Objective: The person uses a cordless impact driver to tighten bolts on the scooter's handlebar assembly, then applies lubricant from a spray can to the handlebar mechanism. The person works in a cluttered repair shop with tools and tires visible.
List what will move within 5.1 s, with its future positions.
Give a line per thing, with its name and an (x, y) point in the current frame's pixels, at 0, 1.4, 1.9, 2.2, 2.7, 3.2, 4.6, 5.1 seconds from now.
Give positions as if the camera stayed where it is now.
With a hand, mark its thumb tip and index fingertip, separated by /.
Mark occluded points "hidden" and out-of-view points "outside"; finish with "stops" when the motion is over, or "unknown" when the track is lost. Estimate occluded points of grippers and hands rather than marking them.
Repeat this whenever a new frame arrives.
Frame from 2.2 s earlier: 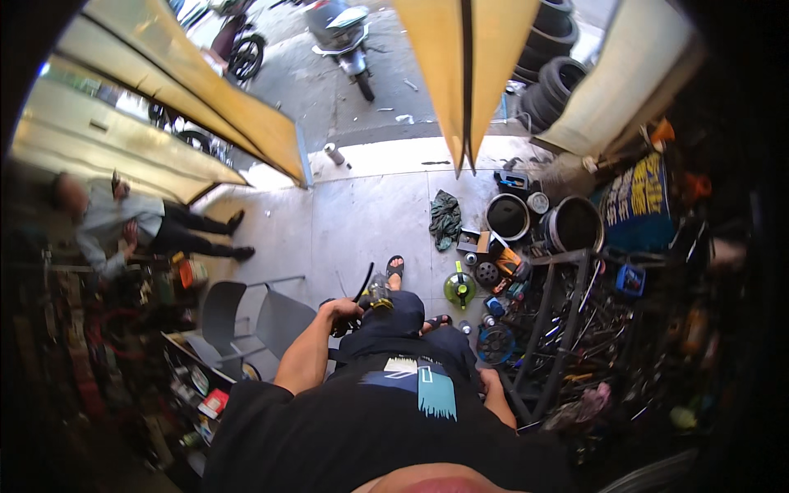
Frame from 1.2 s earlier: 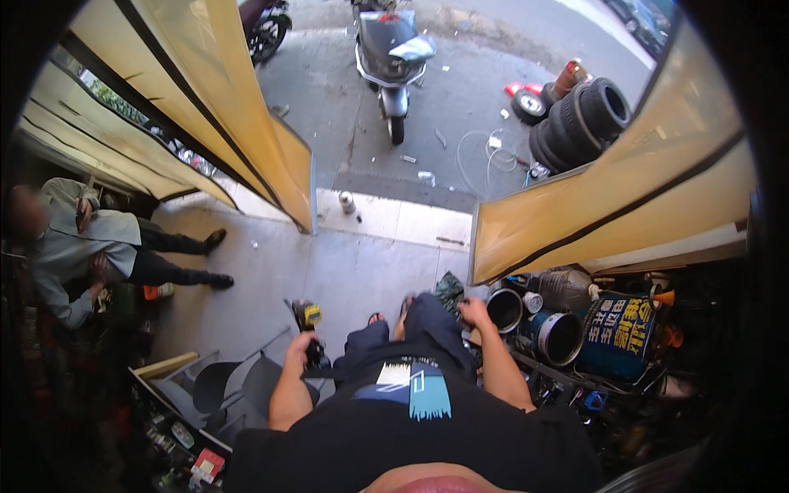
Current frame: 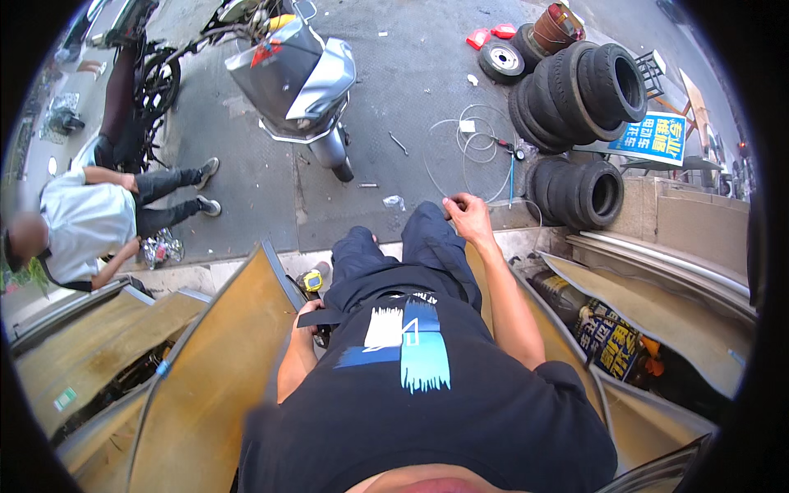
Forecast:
yellow and grey cordless impact driver: (316, 280) (391, 56) (423, 27) (429, 20) (396, 5) outside outside outside
black brake lever with master cylinder: (308, 308) (396, 68) (427, 34) (439, 23) (405, 7) outside outside outside
small dark driver bit: (457, 203) hidden outside outside outside outside outside (345, 8)
left hand: (324, 303)/(328, 305) (409, 67)/(411, 66) (439, 30)/(443, 31) (447, 16)/(450, 16) outside outside outside outside
right hand: (446, 201)/(448, 205) (517, 46)/(519, 48) outside outside outside outside outside (351, 14)/(351, 15)

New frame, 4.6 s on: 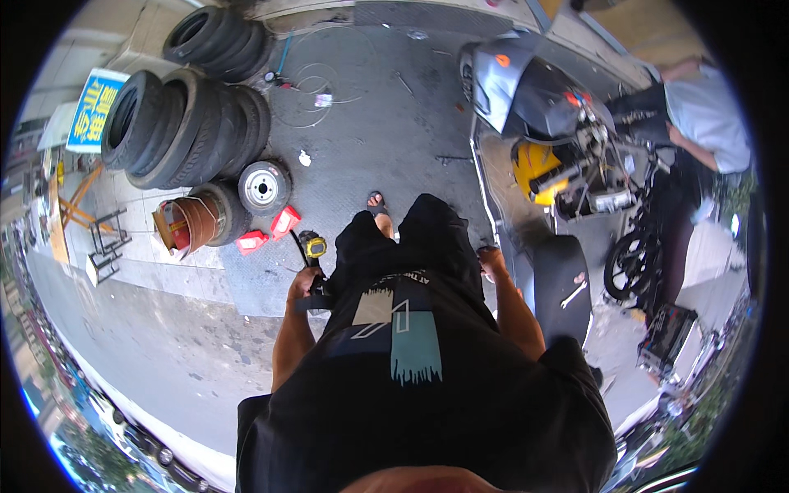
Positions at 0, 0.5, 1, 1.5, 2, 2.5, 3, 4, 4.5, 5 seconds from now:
yellow and grey cordless impact driver: (313, 245) (299, 251) (263, 113) outside outside outside outside hidden outside outside
black brake lever with master cylinder: (304, 261) (290, 264) (282, 109) outside outside outside outside hidden outside outside
small dark driver bit: (485, 256) (462, 212) (448, 133) (421, 33) hidden hidden hidden outside outside outside
left hand: (322, 274)/(323, 276) (307, 273)/(308, 275) (265, 129)/(265, 136) outside outside outside outside unknown
right hand: (475, 252)/(474, 255) (455, 200)/(454, 203) (430, 147)/(431, 149) (395, 17)/(393, 23) outside outside outside outside outside outside

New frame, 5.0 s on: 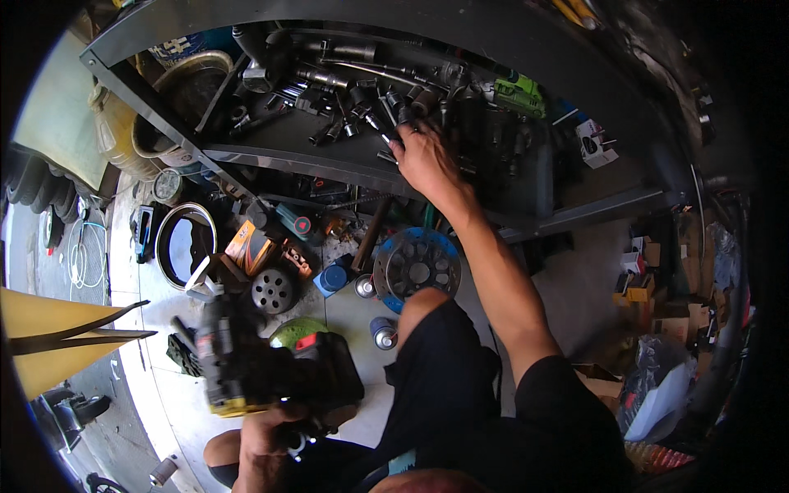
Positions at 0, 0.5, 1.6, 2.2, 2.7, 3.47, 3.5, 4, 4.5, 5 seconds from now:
yellow and grey cordless impact driver: (240, 364) (235, 369) outside hidden hidden hidden hidden hidden hidden hidden
long steel socket extension: hidden (399, 161) outside hidden hidden hidden hidden hidden hidden hidden
left hand: (301, 410)/(299, 375) (286, 416)/(283, 380) unknown
right hand: (395, 141)/(401, 125) (392, 162)/(396, 157) unknown

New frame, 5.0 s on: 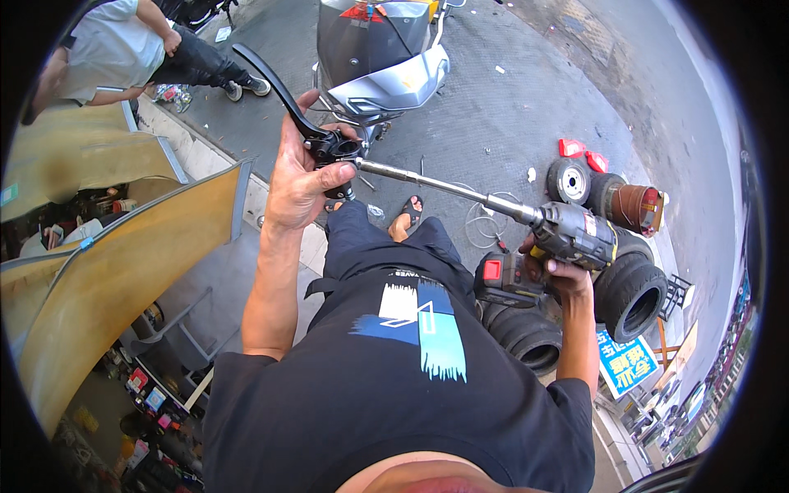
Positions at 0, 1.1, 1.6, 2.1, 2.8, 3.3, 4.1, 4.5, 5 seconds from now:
yellow and grey cordless impact driver: (570, 239) (660, 130) (639, 28) outside outside outside outside stops
black brake lever with master cylinder: (327, 148) (490, 16) outside outside outside outside outside outside outside
long steel socket extension: (444, 187) (579, 59) outside outside outside outside stops
small black clamp with bolts: (349, 149) (508, 27) outside outside outside outside outside outside outside
left hand: (355, 170)/(317, 95) (517, 41)/outside outside outside outside outside outside outside outside
right hand: (547, 270)/(527, 243) (646, 152)/(633, 122) (640, 45)/(618, 31) outside outside outside outside outside outside

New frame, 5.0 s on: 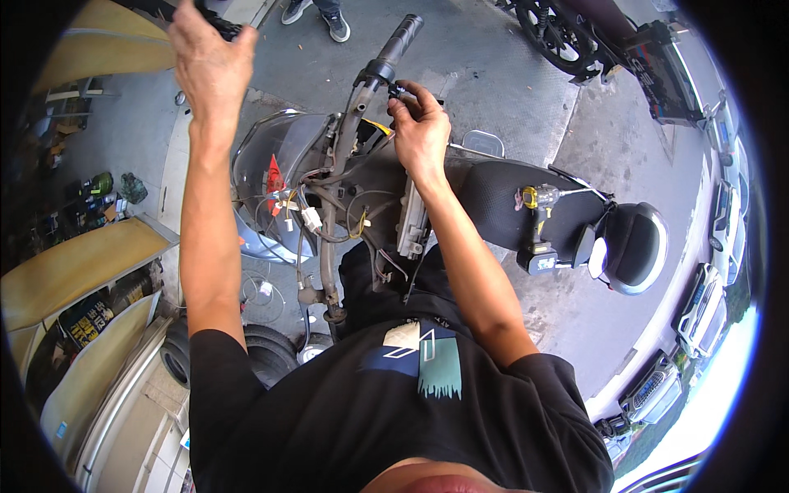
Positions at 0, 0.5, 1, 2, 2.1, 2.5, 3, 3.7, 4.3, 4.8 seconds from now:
black brake lever with master cylinder: (216, 25) (336, 88) (346, 74) (308, 74) (330, 81) (338, 81) (343, 80) (337, 91) (341, 80) (340, 82)
small black clamp with bolts: (397, 91) (382, 97) (375, 89) (377, 95) (373, 91) stops
left hand: (251, 21)/outside (350, 58)/(347, 71) (346, 53)/(340, 65) (317, 55)/(297, 63) (335, 62)/(316, 66) (338, 58)/(336, 68) (339, 57)/(335, 61) (330, 67)/(345, 72) stops
right hand: (392, 101)/(400, 84) (379, 100)/(389, 89) (379, 100)/(385, 92) (382, 92)/(381, 89) (381, 92)/(379, 89) (379, 92)/(379, 90) (380, 96)/(380, 91) (380, 95)/(380, 93) (382, 100)/(382, 96) (380, 100)/(380, 102)

